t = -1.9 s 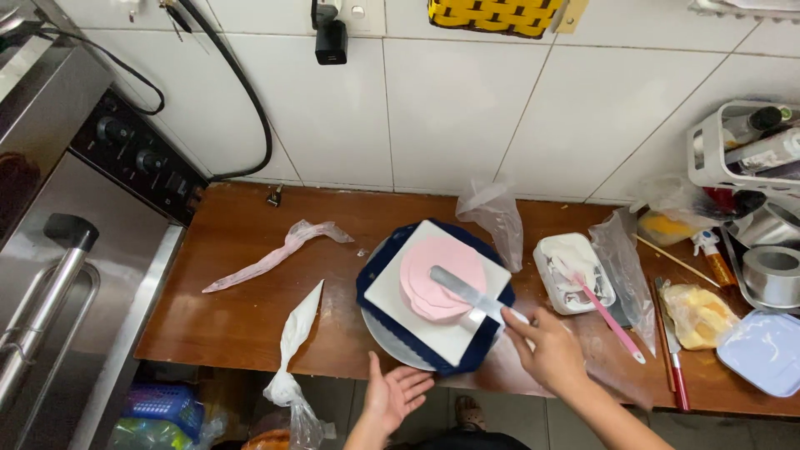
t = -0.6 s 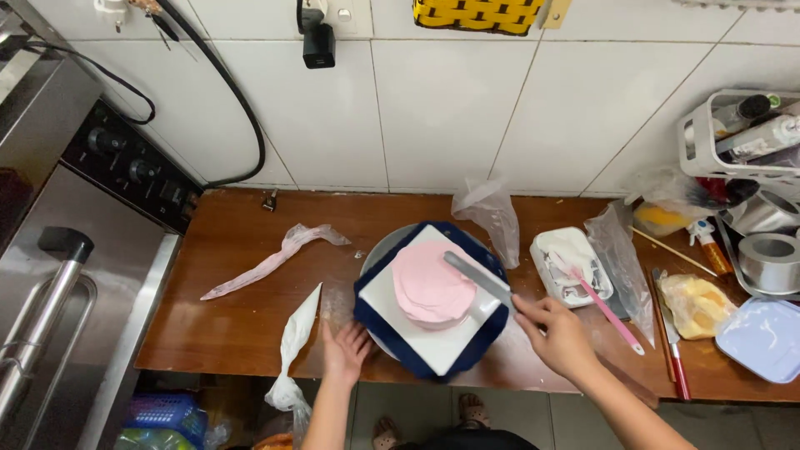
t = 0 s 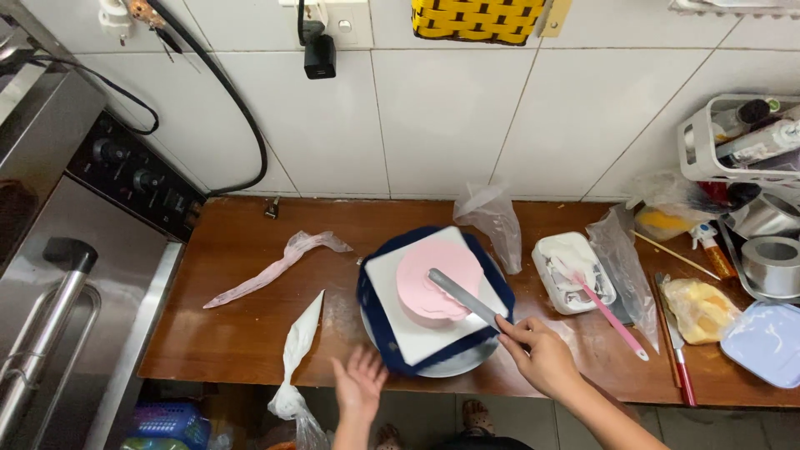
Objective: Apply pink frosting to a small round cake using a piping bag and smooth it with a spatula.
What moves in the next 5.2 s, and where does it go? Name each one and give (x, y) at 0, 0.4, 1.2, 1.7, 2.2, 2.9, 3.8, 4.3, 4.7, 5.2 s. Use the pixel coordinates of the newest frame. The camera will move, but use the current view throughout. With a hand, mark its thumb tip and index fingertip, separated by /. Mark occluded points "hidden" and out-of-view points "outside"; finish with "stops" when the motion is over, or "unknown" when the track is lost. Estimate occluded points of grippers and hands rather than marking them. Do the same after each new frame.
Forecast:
long metal icing spatula with dark handle: (498, 323) (494, 326) (490, 326) (492, 323) (490, 324) (492, 326) (540, 297) (511, 352) (512, 345) (509, 353)
left hand: (333, 360)/(369, 350) (325, 362)/(352, 349) (361, 356)/(409, 357) (374, 363)/(414, 387) (351, 355)/(387, 350) (360, 358)/(403, 363) (373, 367)/(430, 371) (336, 346)/(372, 339) (338, 341)/(369, 336) (336, 352)/(364, 354)
right hand: (503, 342)/(497, 324) (500, 346)/(494, 327) (496, 347)/(491, 328) (499, 346)/(493, 326) (496, 345)/(490, 324) (497, 349)/(492, 329) (552, 306)/(543, 326) (517, 363)/(497, 359) (517, 353)/(510, 369) (511, 360)/(508, 376)

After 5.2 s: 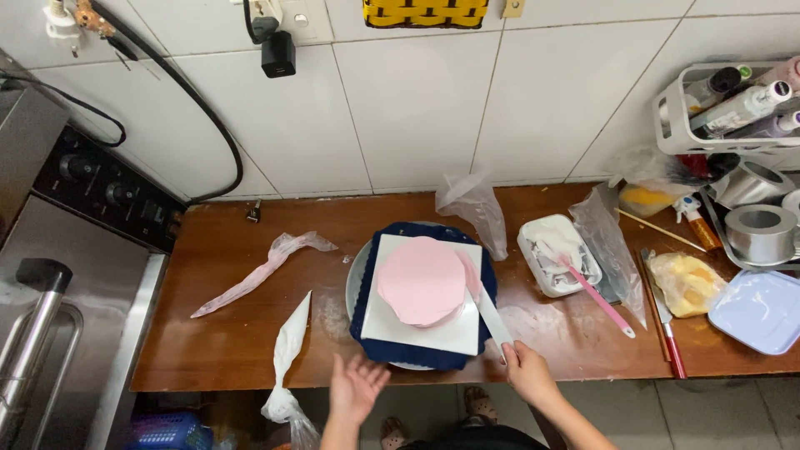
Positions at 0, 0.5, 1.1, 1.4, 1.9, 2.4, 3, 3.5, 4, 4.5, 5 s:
long metal icing spatula with dark handle: (504, 341) (503, 347) (501, 350) (501, 349) (504, 351) (504, 356) (526, 337) (505, 269) (414, 291) (411, 293) (424, 287)
left hand: (331, 353)/(361, 353) (353, 367)/(399, 370) (327, 370)/(362, 349) (334, 368)/(376, 366) (337, 363)/(374, 353) (342, 366)/(382, 362) (343, 366)/(383, 367) (328, 361)/(353, 345) (374, 367)/(423, 357) (327, 369)/(373, 346) (322, 363)/(367, 346)
right hand: (506, 348)/(504, 363) (505, 353)/(503, 372) (505, 358)/(504, 375) (504, 357)/(504, 375) (508, 358)/(506, 378) (509, 363)/(505, 381) (529, 355)/(516, 353) (506, 297)/(481, 270) (413, 335)/(412, 317) (407, 325)/(408, 311) (424, 322)/(425, 308)

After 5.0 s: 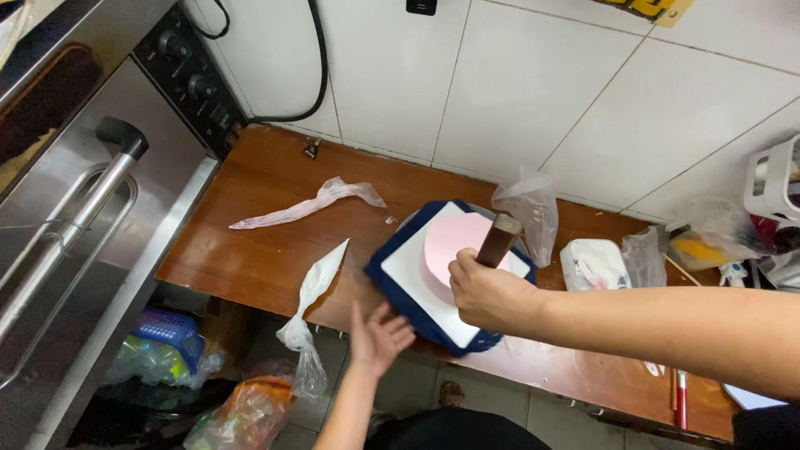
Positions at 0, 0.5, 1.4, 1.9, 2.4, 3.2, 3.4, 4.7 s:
long metal icing spatula with dark handle: (489, 252) (501, 241) (502, 258) (484, 255) (496, 256) (506, 245) (510, 244) (515, 246)
left hand: (351, 302)/(391, 302) (333, 299)/(376, 293) (350, 292)/(381, 293) (387, 312)/(446, 336) (328, 296)/(377, 288) (343, 290)/(384, 297) (346, 289)/(372, 292) (309, 286)/(351, 272)
right hand: (479, 284)/(483, 272) (488, 273)/(492, 265) (485, 285)/(491, 276) (458, 275)/(467, 266) (483, 282)/(483, 285) (495, 272)/(497, 278) stops

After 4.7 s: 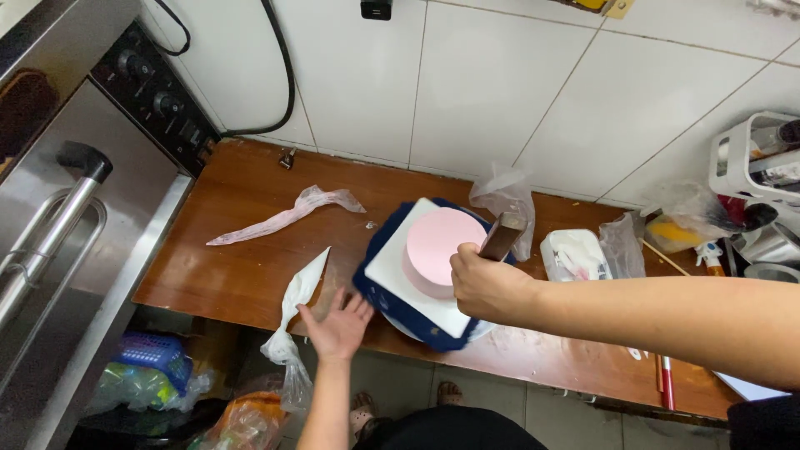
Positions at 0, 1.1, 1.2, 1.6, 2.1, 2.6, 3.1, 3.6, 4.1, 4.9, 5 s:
long metal icing spatula with dark handle: (495, 246) (495, 255) (494, 251) (499, 246) (609, 245) (632, 296) (577, 336) (588, 327) (581, 322) (604, 381) (598, 367)
left hand: (295, 299)/(338, 283) (316, 299)/(354, 287) (327, 282)/(372, 299) (326, 287)/(361, 299) (341, 299)/(383, 295) (327, 291)/(366, 291) (336, 305)/(368, 305) (477, 359)/(484, 371) (516, 290)/(543, 308) (511, 286)/(549, 302) (508, 286)/(548, 300)
right hand: (480, 278)/(485, 280) (483, 282)/(486, 288) (483, 279)/(486, 283) (488, 274)/(491, 279) (596, 274)/(592, 275) (631, 315)/(616, 318) (577, 343)/(558, 339) (574, 346)/(588, 324) (563, 340)/(574, 321) (600, 421)/(610, 389) (596, 393)/(586, 381)

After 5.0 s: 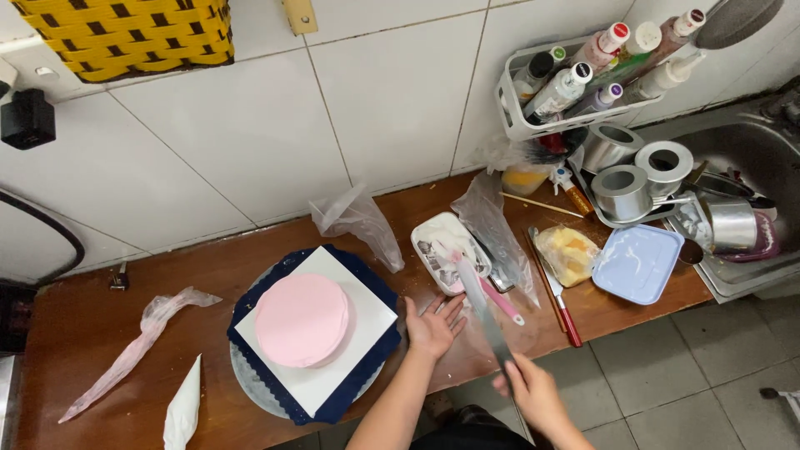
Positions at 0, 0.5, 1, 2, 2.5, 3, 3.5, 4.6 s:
long metal icing spatula with dark handle: (499, 346) (488, 346) (484, 330) (489, 376) (460, 344) (439, 342) (425, 388) (425, 388)
left hand: (403, 297)/(447, 291) (399, 297)/(442, 289) (399, 298)/(440, 290) (394, 309)/(420, 304) (418, 354)/(427, 353) (416, 372)/(433, 367) (400, 384)/(459, 357) (434, 229)/(468, 219)
right hand: (509, 368)/(499, 358) (490, 349)/(488, 372) (485, 357)/(487, 327) (503, 398)/(498, 393) (469, 358)/(464, 343) (441, 337)/(440, 320) (474, 247)/(486, 214) (447, 45)/(454, 15)

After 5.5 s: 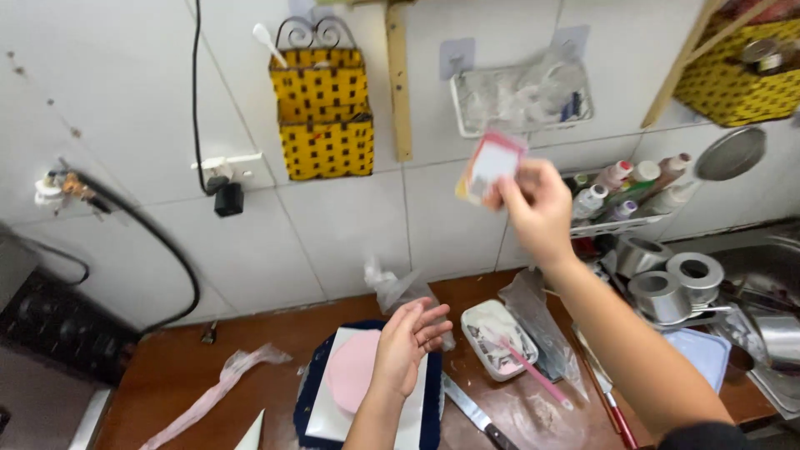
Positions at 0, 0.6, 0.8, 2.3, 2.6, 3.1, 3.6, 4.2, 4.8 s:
pink frosted cake on board and turntable: (358, 375) (358, 375) (358, 375) (373, 359) (379, 362) (378, 356) stops
small plastic scraper card: (490, 170) (470, 429) (465, 424) (414, 372) (418, 375) (416, 374) (413, 378) (413, 379) (445, 358)
left hand: (413, 308)/(428, 301) (458, 445)/(457, 435) outside/(458, 434) (362, 443)/(362, 436) (319, 437)/(322, 432) (375, 445)/(379, 446) outside outside/(384, 449) outside
right hand: (504, 183)/(511, 176) outside/(477, 434) outside (422, 382)/(423, 371) (424, 392)/(424, 380) (421, 390)/(422, 380) (417, 395)/(418, 382) (418, 398)/(419, 385) (457, 366)/(458, 354)

